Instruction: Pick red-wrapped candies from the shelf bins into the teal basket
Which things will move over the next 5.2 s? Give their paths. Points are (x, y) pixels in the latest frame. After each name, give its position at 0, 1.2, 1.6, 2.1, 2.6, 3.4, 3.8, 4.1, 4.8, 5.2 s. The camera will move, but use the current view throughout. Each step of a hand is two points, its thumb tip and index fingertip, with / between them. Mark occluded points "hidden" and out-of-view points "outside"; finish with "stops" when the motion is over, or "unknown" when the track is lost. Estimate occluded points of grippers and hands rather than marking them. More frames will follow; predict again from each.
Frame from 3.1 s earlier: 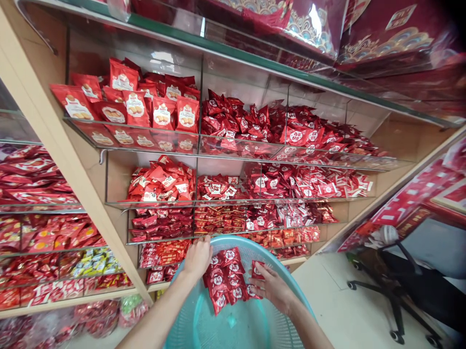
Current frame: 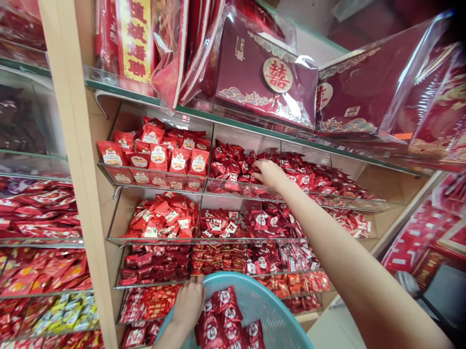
teal plastic basket: (237, 322) (241, 327) outside outside outside outside outside outside outside outside
red-wrapped candy: hidden (265, 163) (261, 271) (265, 308) (276, 334) (268, 335) (263, 335) (262, 338) (257, 333) (256, 333)
left hand: (201, 287)/(201, 276) (205, 284)/(205, 273) (209, 283)/(208, 274) (208, 286)/(207, 277) (212, 286)/(211, 277) (213, 288)/(211, 277) (214, 287)/(212, 277) stops
right hand: (253, 173)/(253, 168) (279, 163)/(276, 165) (272, 268)/(275, 276) (268, 299)/(266, 300) (275, 309)/(265, 312) (269, 318)/(263, 322) (268, 325)/(268, 321) (266, 325)/(266, 321) (262, 332)/(257, 321) (268, 335)/(261, 323)

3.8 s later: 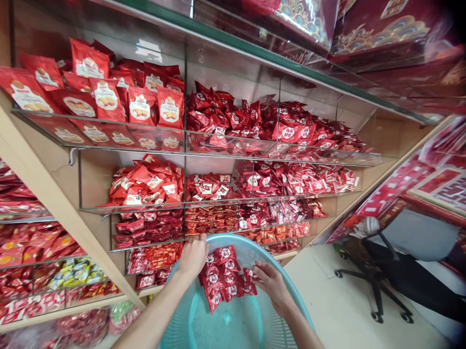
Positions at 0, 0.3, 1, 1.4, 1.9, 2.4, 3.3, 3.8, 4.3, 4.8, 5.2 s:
teal plastic basket: (234, 303) (236, 302) (236, 299) (236, 298) (238, 284) (234, 275) (234, 273) (235, 274) (233, 284) (237, 291) (238, 297)
red-wrapped candy: hidden hidden hidden hidden hidden hidden (252, 119) (256, 134) (241, 227) (234, 241) (251, 251)
right hand: (255, 267)/(256, 264) (253, 267)/(254, 263) (250, 271)/(246, 264) (255, 273)/(250, 265) (266, 196)/(260, 188) (261, 131)/(253, 128) (262, 114)/(259, 116) (269, 136)/(272, 139) (247, 229)/(247, 230) (241, 248)/(242, 223) (252, 253)/(252, 242)

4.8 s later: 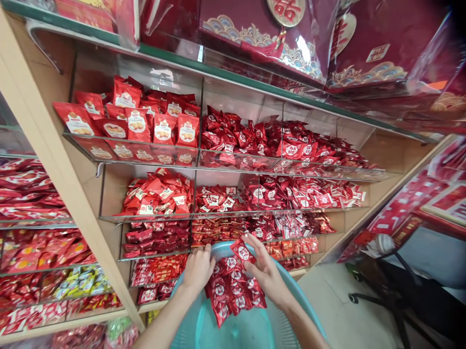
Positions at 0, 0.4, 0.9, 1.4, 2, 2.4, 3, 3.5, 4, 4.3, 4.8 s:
teal plastic basket: (244, 308) (245, 315) (245, 316) (244, 316) (244, 313) (243, 301) (239, 287) stops
red-wrapped candy: (242, 253) (259, 265) (260, 281) (255, 278) (250, 281) (251, 277) stops
right hand: (249, 260)/(249, 235) (259, 267)/(259, 255) (263, 271)/(266, 279) (260, 274)/(264, 282) (256, 277)/(260, 281) (265, 255)/(266, 257) (267, 143)/(267, 142) (253, 160)/(258, 141) (267, 140)/(267, 133) (272, 139)/(270, 143) (276, 140)/(272, 142)

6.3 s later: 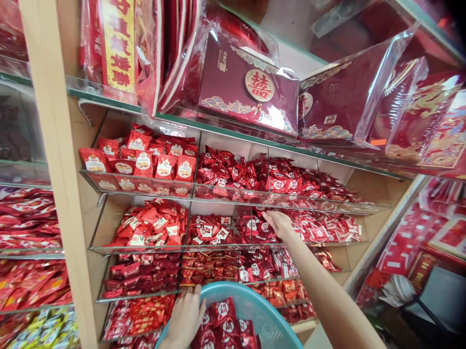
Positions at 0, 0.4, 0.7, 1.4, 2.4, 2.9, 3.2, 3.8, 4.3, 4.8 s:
red-wrapped candy: hidden hidden hidden (234, 185) (247, 169) (280, 227) (269, 213) hidden hidden hidden
red-wrapped candy: hidden hidden hidden hidden hidden hidden hidden hidden (237, 182) (247, 178)

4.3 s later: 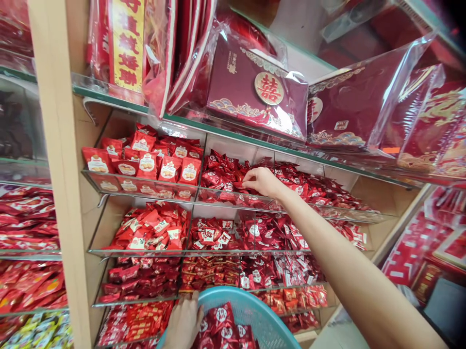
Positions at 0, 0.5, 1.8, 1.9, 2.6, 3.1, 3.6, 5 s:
red-wrapped candy: (241, 185) (252, 182) (242, 189) hidden hidden hidden hidden hidden
right hand: (244, 184)/(245, 186) (256, 172)/(257, 175) (243, 181)/(252, 200) (245, 177)/(248, 193) (239, 185)/(246, 195) (244, 180)/(248, 186) (253, 173)/(251, 169) (240, 200)/(240, 198)

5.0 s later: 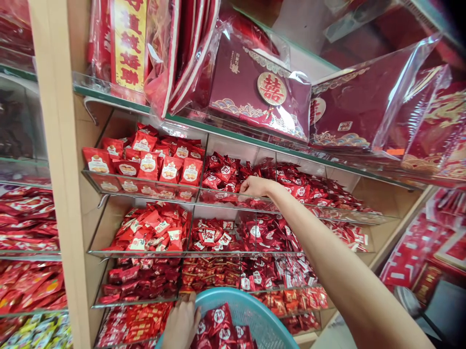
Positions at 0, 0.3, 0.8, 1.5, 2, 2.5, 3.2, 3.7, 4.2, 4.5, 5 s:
teal plastic basket: (229, 328) (228, 328) (230, 332) (228, 327) (225, 322) (226, 322) outside outside (244, 345) (245, 343) (246, 341)
red-wrapped candy: hidden hidden hidden (251, 180) (262, 175) (285, 185) (236, 307) (229, 319) (234, 328) stops
left hand: (195, 307)/(193, 294) (195, 306)/(193, 293) (195, 307)/(194, 294) (196, 307)/(194, 294) (194, 308)/(193, 294) (194, 307)/(194, 293) (197, 307)/(196, 294) (198, 309)/(198, 294) (217, 302)/(216, 306) (218, 308)/(219, 315) (219, 310)/(219, 316)
right hand: (241, 201)/(242, 199) (241, 200)/(241, 199) (246, 194)/(242, 197) (251, 180)/(251, 180) (264, 176)/(262, 175) (283, 185)/(278, 184) (237, 293)/(231, 306) (228, 314)/(224, 316) (228, 327)/(226, 326) (225, 324)/(222, 321) (226, 326)/(221, 325)

